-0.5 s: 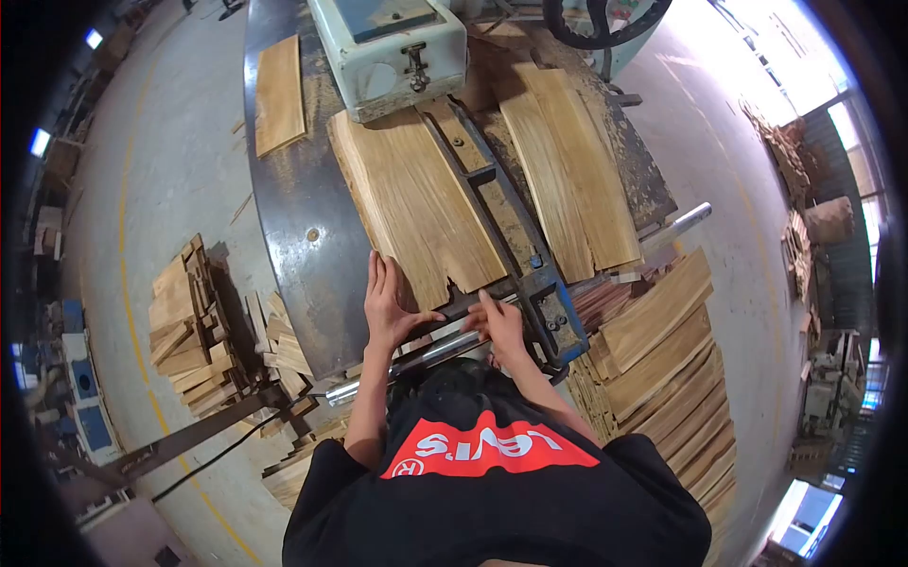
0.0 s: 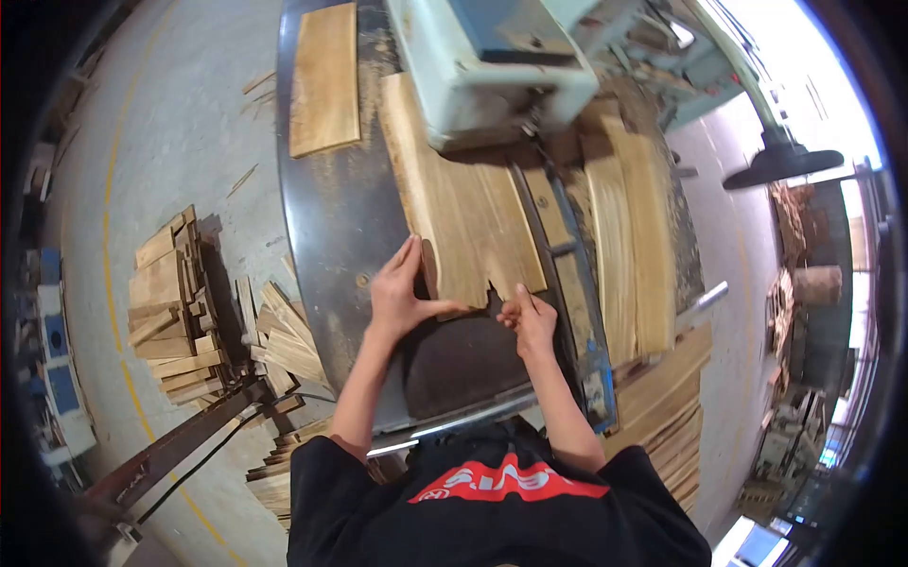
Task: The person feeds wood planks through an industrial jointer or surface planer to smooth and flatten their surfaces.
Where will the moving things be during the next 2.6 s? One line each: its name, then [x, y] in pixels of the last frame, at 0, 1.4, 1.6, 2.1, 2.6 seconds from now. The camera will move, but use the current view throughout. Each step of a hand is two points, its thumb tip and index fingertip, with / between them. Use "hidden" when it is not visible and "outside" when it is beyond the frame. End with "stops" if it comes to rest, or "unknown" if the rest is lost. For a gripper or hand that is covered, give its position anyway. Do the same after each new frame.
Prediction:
wide wood plank with split end: [461, 206] [549, 275] stops
narrow rectangular wood plank: [324, 78] [479, 361] [504, 349] [510, 294] [496, 235]
left hand: [457, 301]/[416, 236] [509, 471]/[473, 436] [520, 452]/[502, 428] [529, 408]/[519, 384] [514, 362]/[507, 330]
right hand: [520, 284]/[508, 302] [519, 416]/[538, 382] [538, 409]/[554, 384] [522, 379]/[534, 351] [509, 321]/[521, 293]

